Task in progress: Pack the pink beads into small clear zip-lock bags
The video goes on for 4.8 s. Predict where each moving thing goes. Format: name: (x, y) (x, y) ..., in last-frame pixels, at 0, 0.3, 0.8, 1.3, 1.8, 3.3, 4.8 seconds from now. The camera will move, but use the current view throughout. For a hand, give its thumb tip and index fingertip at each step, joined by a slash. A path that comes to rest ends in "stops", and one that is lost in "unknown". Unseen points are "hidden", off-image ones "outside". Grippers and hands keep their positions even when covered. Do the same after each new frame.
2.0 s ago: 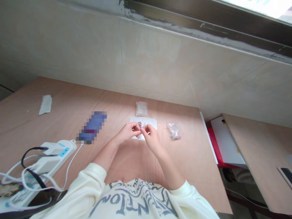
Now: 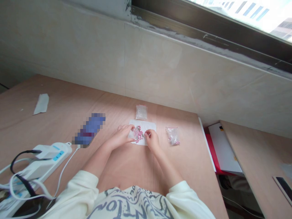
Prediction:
left hand: (135, 140)/(135, 131) (136, 139)/(135, 130) (135, 139)/(134, 131) (136, 139)/(135, 131) (136, 139)/(135, 131) (136, 136)/(135, 129) (128, 131)/(131, 131)
right hand: (146, 134)/(144, 134) (142, 133)/(142, 132) (144, 136)/(142, 137) (142, 134)/(141, 132) (141, 132)/(140, 131) (135, 132)/(135, 131) (145, 129)/(144, 128)

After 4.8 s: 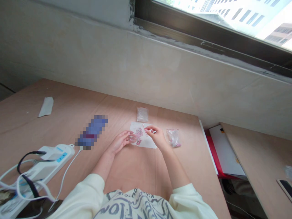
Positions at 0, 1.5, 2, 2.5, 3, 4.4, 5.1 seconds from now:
small clear zip-lock bag: (132, 137) (131, 137) (129, 137) (130, 136) (138, 134) (146, 137) (148, 139)
left hand: (131, 133)/(133, 133) (130, 133)/(131, 133) (127, 133)/(129, 132) (128, 133)/(130, 132) (136, 132)/(137, 128) (143, 133)/(142, 137) (145, 134)/(143, 138)
right hand: (147, 130)/(146, 130) (143, 133)/(141, 131) (144, 135)/(143, 135) (146, 130)/(145, 130) (146, 134)/(144, 133) (151, 134)/(151, 136) (151, 133)/(152, 136)

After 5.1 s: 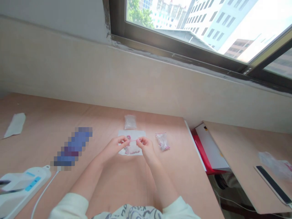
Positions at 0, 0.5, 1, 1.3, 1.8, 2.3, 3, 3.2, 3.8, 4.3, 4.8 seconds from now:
small clear zip-lock bag: (133, 146) (160, 140) (161, 140) (161, 139) (163, 142) stops
small clear zip-lock bag: hidden hidden hidden hidden (129, 122) (136, 127) (127, 141) (126, 143) (124, 139) (118, 137) (118, 140)
left hand: (130, 141)/(129, 146) (121, 136)/(121, 139) (116, 140)/(115, 144) (114, 141)/(114, 144) (113, 142)/(113, 146) (116, 139)/(119, 139) (130, 147)/(124, 150) (127, 145)/(122, 150) (120, 139)/(125, 131) (122, 143)/(123, 132) (120, 146)/(121, 136)
right hand: (136, 139)/(138, 142) (160, 138)/(159, 140) (165, 137)/(166, 134) (162, 133)/(165, 131) (135, 127)/(131, 127) (142, 128)/(140, 128) (127, 142)/(128, 146) (127, 142)/(129, 146) (129, 143)/(130, 147) (130, 137)/(131, 136) (131, 138)/(130, 139)

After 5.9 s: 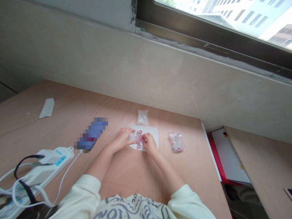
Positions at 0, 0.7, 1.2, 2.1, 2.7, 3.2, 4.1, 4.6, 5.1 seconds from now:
left hand: (135, 142)/(136, 132) (135, 143)/(135, 134) (135, 142)/(136, 132) (135, 140)/(138, 130) (135, 136)/(136, 126) (135, 137)/(136, 127) (135, 137)/(136, 127) (135, 137)/(135, 127) (141, 139)/(141, 128)
right hand: (144, 140)/(141, 140) (142, 142)/(139, 142) (144, 137)/(142, 135) (146, 135)/(145, 135) (142, 134)/(143, 135) (142, 130)/(142, 131) (140, 129)/(139, 128) (142, 131)/(141, 131) (141, 138)/(140, 138)

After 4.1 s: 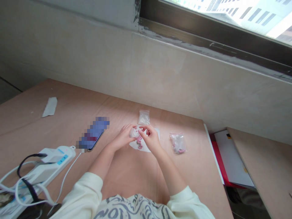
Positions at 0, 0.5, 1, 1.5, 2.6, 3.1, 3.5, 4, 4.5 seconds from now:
small clear zip-lock bag: (135, 132) (132, 132) (139, 134) (146, 143) (146, 143) (175, 142) (178, 142) stops
left hand: (137, 138)/(137, 127) (136, 138)/(136, 127) (142, 140)/(142, 128) (144, 137)/(144, 139) (145, 137)/(144, 141) (139, 133)/(140, 133) (130, 135)/(132, 135) stops
right hand: (142, 130)/(141, 128) (144, 132)/(142, 132) (142, 139)/(141, 138) (155, 140)/(155, 142) (149, 139)/(151, 141) (173, 140)/(172, 142) (184, 142)/(185, 137) (185, 141)/(185, 136) (166, 131)/(165, 127)

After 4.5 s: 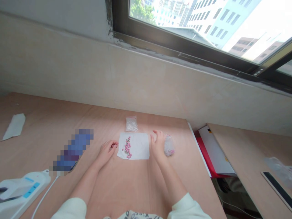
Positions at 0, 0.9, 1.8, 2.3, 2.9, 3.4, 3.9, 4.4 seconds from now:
small clear zip-lock bag: hidden (135, 124) (130, 143) (128, 142) (119, 143) stops
left hand: (116, 145)/(118, 145) (116, 142)/(118, 142) (131, 149)/(126, 153) (126, 145)/(127, 142) (122, 148)/(123, 135) (119, 148)/(121, 138) stops
right hand: (153, 135)/(152, 131) (141, 129)/(138, 130) (133, 146)/(133, 150) (133, 149)/(135, 151) (131, 138)/(129, 138) (131, 138)/(129, 139) (128, 138)/(126, 137) (127, 140)/(126, 140)

